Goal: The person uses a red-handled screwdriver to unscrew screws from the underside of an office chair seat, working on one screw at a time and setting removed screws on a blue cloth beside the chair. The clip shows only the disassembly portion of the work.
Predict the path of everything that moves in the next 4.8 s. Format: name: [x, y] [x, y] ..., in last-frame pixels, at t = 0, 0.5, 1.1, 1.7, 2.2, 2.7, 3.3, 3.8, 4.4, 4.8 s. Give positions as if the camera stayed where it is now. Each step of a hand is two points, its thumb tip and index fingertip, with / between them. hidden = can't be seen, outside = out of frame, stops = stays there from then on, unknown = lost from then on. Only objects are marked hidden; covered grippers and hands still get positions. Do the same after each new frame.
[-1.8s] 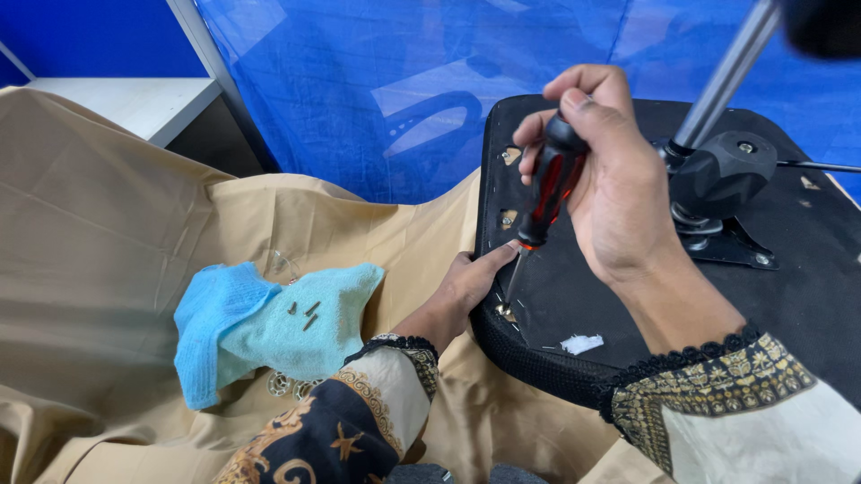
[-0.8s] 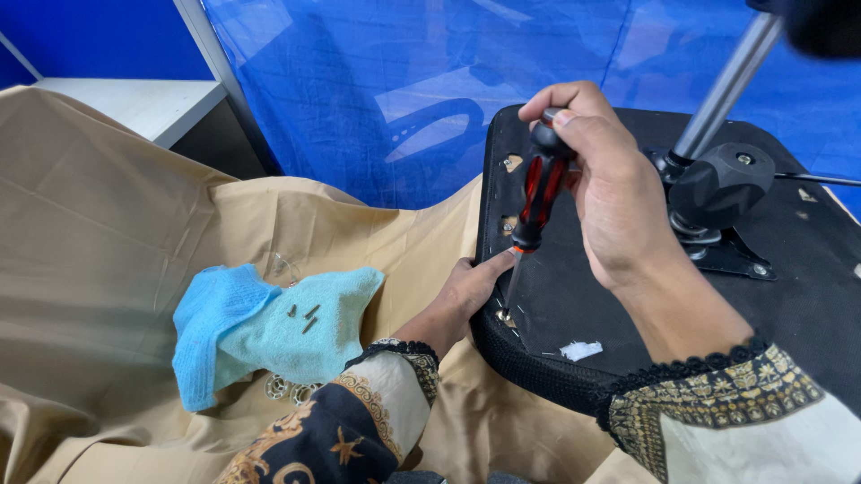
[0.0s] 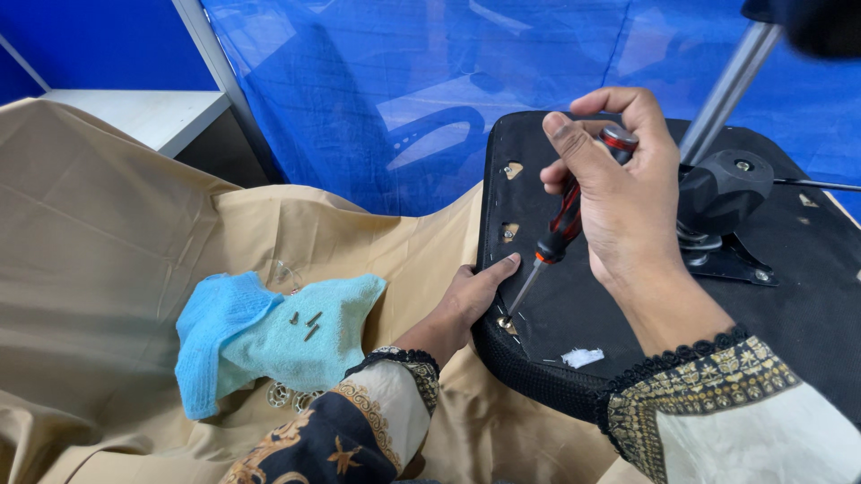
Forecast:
red and black screwdriver: [565, 225] [534, 213] [551, 220] [538, 229] [538, 214] [543, 217] [560, 225] [508, 218] [497, 215] [511, 217]
left hand: [515, 256]/[487, 276] [512, 259]/[489, 277] [514, 254]/[490, 277] [516, 255]/[487, 277] [514, 258]/[488, 276] [517, 258]/[490, 275] [507, 346]/[500, 331] [511, 343]/[505, 331] [507, 342]/[500, 335] [514, 340]/[505, 331]
right hand: [552, 129]/[580, 122] [548, 134]/[540, 123] [535, 145]/[559, 105] [523, 159]/[566, 147] [578, 91]/[524, 127] [549, 139]/[575, 136] [531, 124]/[546, 117] [529, 119]/[483, 138] [480, 133]/[466, 128] [474, 135]/[513, 144]

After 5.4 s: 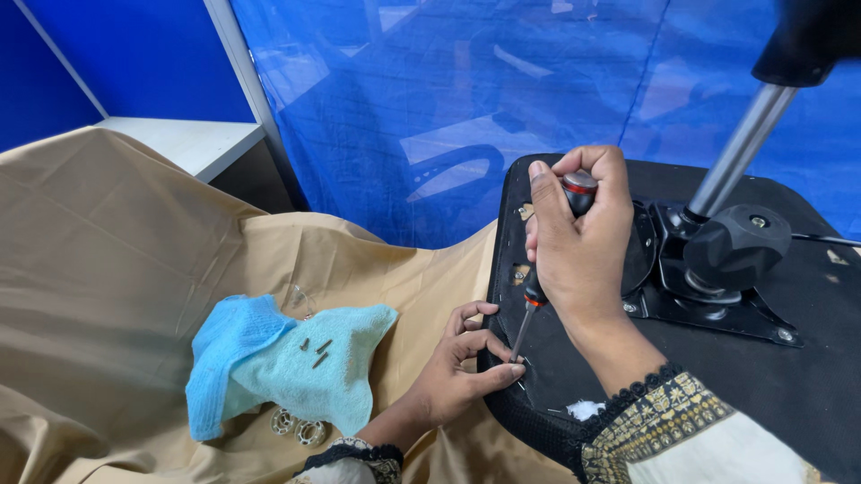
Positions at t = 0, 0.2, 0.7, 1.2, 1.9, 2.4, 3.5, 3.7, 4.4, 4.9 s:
red and black screwdriver: [542, 269] [546, 274] [543, 270] [509, 261] [518, 271] [519, 261] [524, 277] [520, 277] [495, 259] [510, 264]
left hand: [517, 378]/[508, 370] [519, 379]/[513, 371] [516, 373]/[512, 366] [514, 368]/[509, 358] [517, 368]/[510, 352] [517, 368]/[508, 352] [537, 352]/[525, 329] [529, 336]/[528, 321] [526, 333]/[542, 326] [528, 336]/[542, 327]
right hand: [536, 170]/[558, 176] [545, 167]/[567, 176] [525, 189]/[543, 194] [491, 171]/[482, 190] [501, 185]/[511, 201] [493, 168]/[517, 199] [499, 178]/[521, 207] [493, 180]/[513, 212] [475, 184]/[484, 195] [483, 169]/[508, 200]

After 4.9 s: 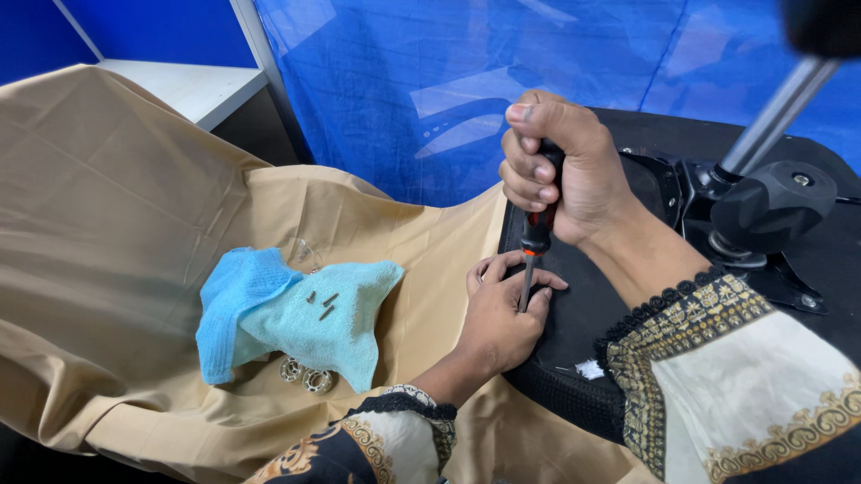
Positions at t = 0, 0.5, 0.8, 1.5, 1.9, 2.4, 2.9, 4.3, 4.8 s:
red and black screwdriver: [541, 215] [566, 222] [556, 211] [560, 218] [565, 226] [549, 226] [544, 224] [540, 210] [541, 210]
left hand: [545, 298]/[560, 289] [547, 298]/[558, 290] [551, 300]/[557, 287] [552, 320]/[549, 296] [548, 320]/[546, 297] [546, 315]/[546, 292] stops
right hand: [518, 109]/[543, 146] [571, 103]/[590, 141] [596, 109]/[562, 127] [585, 122]/[549, 129] [555, 140]/[560, 160] [531, 121]/[543, 154] [531, 111]/[539, 148] [523, 110]/[538, 155] [520, 103]/[530, 142]

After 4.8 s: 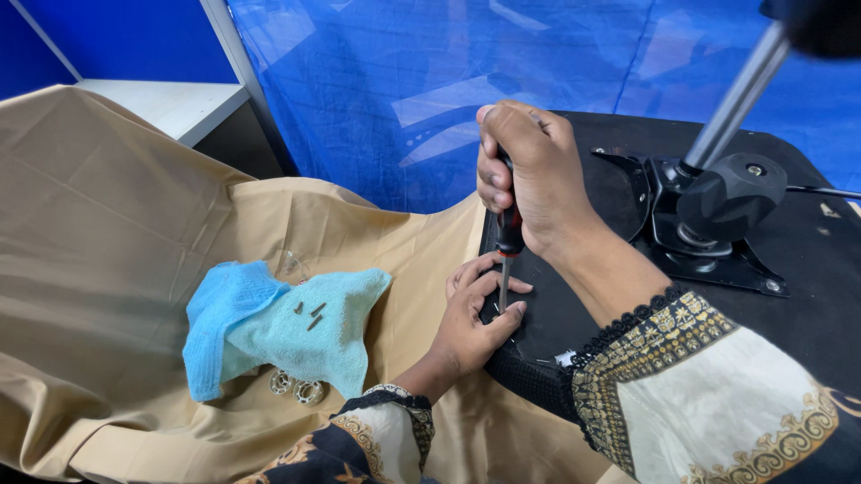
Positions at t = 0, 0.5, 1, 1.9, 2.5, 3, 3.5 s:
red and black screwdriver: [511, 215] [517, 219] [499, 219] [506, 219] [481, 239] [512, 222] [517, 221]
right hand: [486, 113]/[497, 149] [525, 110]/[493, 161] [485, 134]/[484, 197] [512, 122]/[501, 186] [440, 164]/[433, 217] [515, 111]/[506, 176] [526, 107]/[512, 171]

